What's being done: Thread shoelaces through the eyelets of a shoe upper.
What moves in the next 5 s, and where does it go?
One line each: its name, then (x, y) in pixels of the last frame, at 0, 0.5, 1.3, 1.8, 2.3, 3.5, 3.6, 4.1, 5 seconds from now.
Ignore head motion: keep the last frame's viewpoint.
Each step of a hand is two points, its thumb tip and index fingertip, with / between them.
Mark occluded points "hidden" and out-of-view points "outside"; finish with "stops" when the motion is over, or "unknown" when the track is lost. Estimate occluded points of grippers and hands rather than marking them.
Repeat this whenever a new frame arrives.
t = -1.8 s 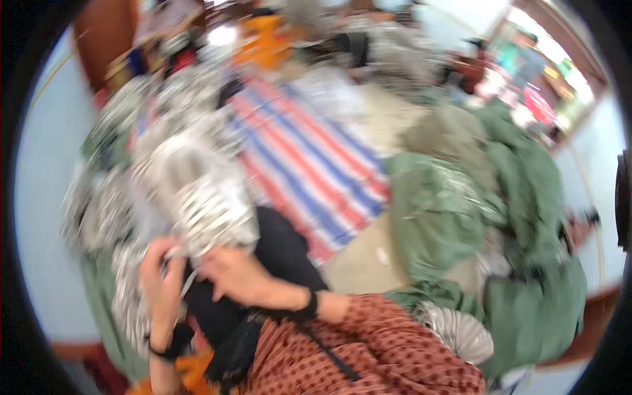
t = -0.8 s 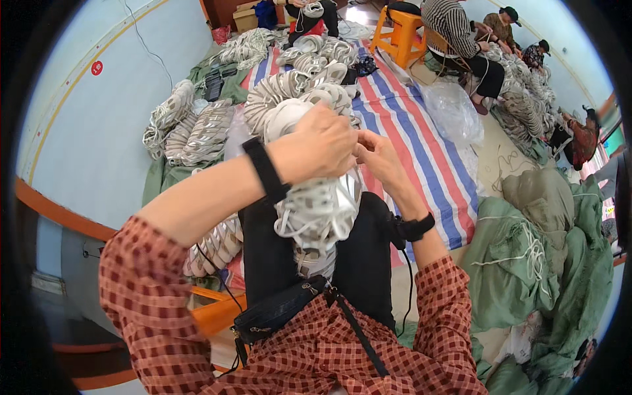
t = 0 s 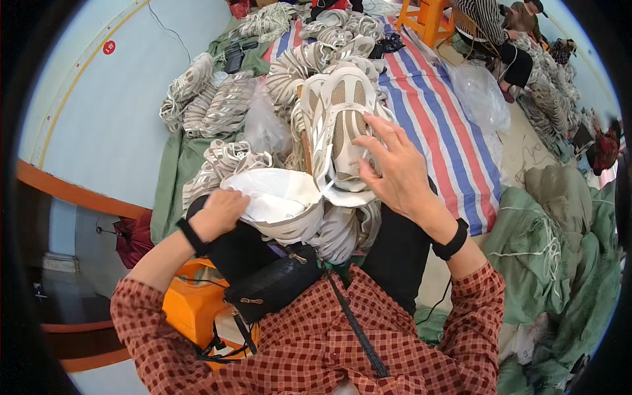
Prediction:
laced white and beige shoe upper: (276, 200) (304, 217) hidden hidden hidden hidden hidden hidden hidden
white and beige mesh shoe upper: (348, 133) (350, 133) (359, 142) (363, 138) (363, 136) (370, 143) (363, 148) (372, 156) (361, 147)
flat white shoelace: hidden hidden hidden hidden hidden hidden hidden (297, 121) (287, 88)
left hand: (235, 212)/(240, 205) (327, 164)/(318, 126) (312, 167)/(329, 126) (322, 167)/(333, 126) (343, 178)/(368, 150) (288, 157)/(295, 156) (281, 147)/(286, 146) (299, 101)/(300, 101) (299, 56)/(300, 56)
right hand: (369, 161)/(363, 143) (367, 175)/(390, 127) (389, 176)/(407, 127) (378, 195)/(370, 156) (388, 185)/(387, 141) (402, 185)/(404, 143) (397, 190)/(399, 151) (398, 216)/(407, 175) (395, 185)/(407, 133)

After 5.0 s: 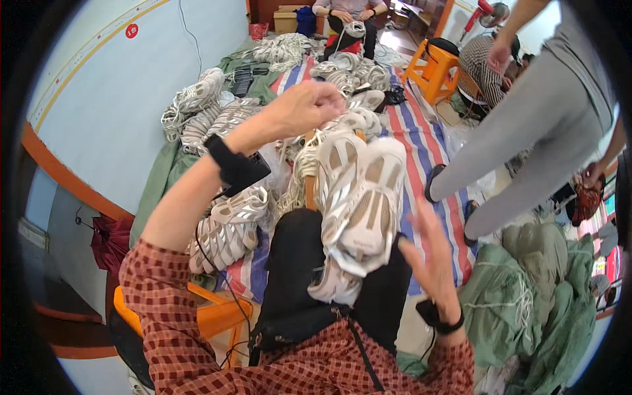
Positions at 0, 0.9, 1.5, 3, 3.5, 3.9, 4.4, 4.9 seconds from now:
flat white shoelace: (314, 143) (380, 227) (367, 236) (350, 246) (353, 246) (351, 246) (352, 245) (355, 241)
left hand: (332, 115)/(332, 114) (124, 103)/(128, 91) (202, 157)/(207, 150) (366, 187)/(371, 168) (367, 191)/(373, 175) (369, 189)/(374, 177) (364, 188)/(375, 173) (357, 191)/(356, 177)
right hand: (398, 248)/(415, 204) (524, 309)/(523, 300) (469, 282)/(464, 274) (387, 202)/(390, 203) (386, 202)/(392, 202) (378, 203)/(379, 204) (375, 199)/(379, 194) (385, 234)/(385, 220)

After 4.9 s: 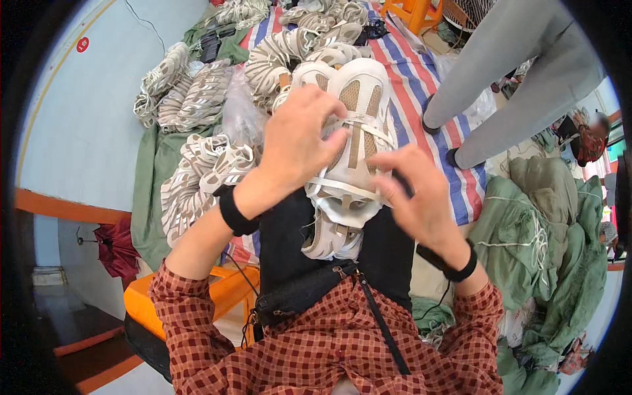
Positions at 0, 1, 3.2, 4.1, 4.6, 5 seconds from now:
flat white shoelace: (346, 188) (441, 221) (354, 108) (355, 123) (348, 122) (328, 132)
left hand: (340, 127)/(335, 110) (316, 139)/(314, 123) unknown
right hand: (380, 174)/(378, 157) (570, 239)/(567, 223) (502, 235)/(497, 235) (386, 127)/(385, 142) (374, 121)/(382, 127) (355, 131)/(352, 123)

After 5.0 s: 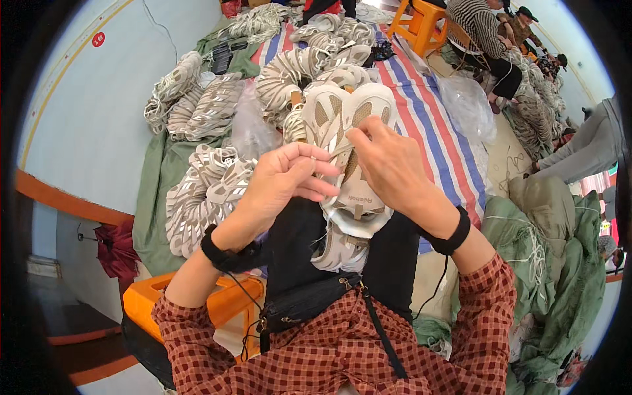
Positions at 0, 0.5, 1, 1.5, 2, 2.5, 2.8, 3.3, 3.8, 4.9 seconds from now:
white and beige mesh shoe upper: (363, 160) (364, 160) (359, 159) (348, 147) (353, 146) (360, 147) (361, 145) (353, 143) (355, 146) (356, 151)
flat white shoelace: (341, 150) (354, 125) (365, 128) (360, 134) (363, 134) (369, 139) (359, 139) (363, 136) (367, 138) (389, 139)
left hand: (315, 157)/(327, 160) (337, 141)/(331, 141) (344, 139)/(346, 128) (324, 143)/(326, 135) (333, 145)/(336, 128) (339, 140)/(345, 134) (336, 149)/(335, 125) (367, 169)/(381, 155) (372, 169)/(375, 163) (381, 152)/(373, 149)
right hand: (364, 149)/(362, 142) (366, 120)/(366, 123) (383, 123)/(379, 120) (357, 179)/(349, 158) (352, 196)/(349, 175) (359, 159)/(363, 161) (360, 224)/(367, 223) (387, 171)/(397, 136) (395, 161)/(390, 143) (410, 152)/(406, 140)

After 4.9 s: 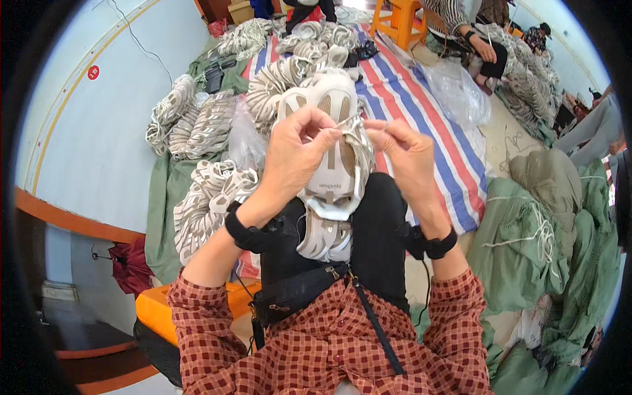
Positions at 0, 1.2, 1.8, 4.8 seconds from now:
flat white shoelace: (346, 126) (335, 189) (298, 133) (267, 181)
left hand: (339, 139)/(332, 138) (351, 301)/(352, 299) unknown
right hand: (367, 135)/(364, 125) (372, 134)/(368, 125) (377, 140)/(376, 136) (361, 144)/(362, 137)

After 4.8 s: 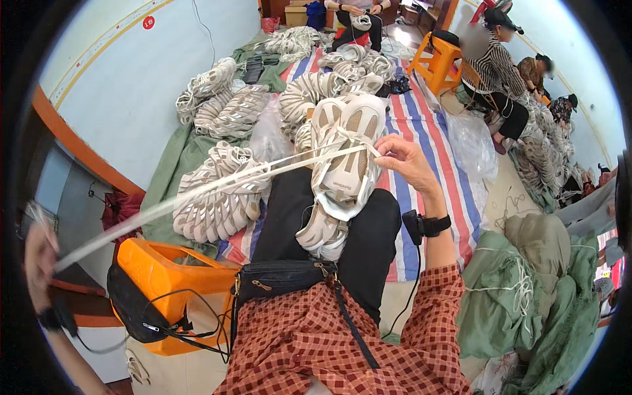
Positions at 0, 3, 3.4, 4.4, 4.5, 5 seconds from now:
flat white shoelace: (296, 163) (346, 108) (356, 114) (358, 155) (357, 148) (357, 148)
right hand: (378, 161)/(379, 156) (361, 131)/(363, 126) (371, 144)/(373, 135) (408, 235)/(414, 228) (381, 202)/(400, 180) (380, 174)/(382, 151)

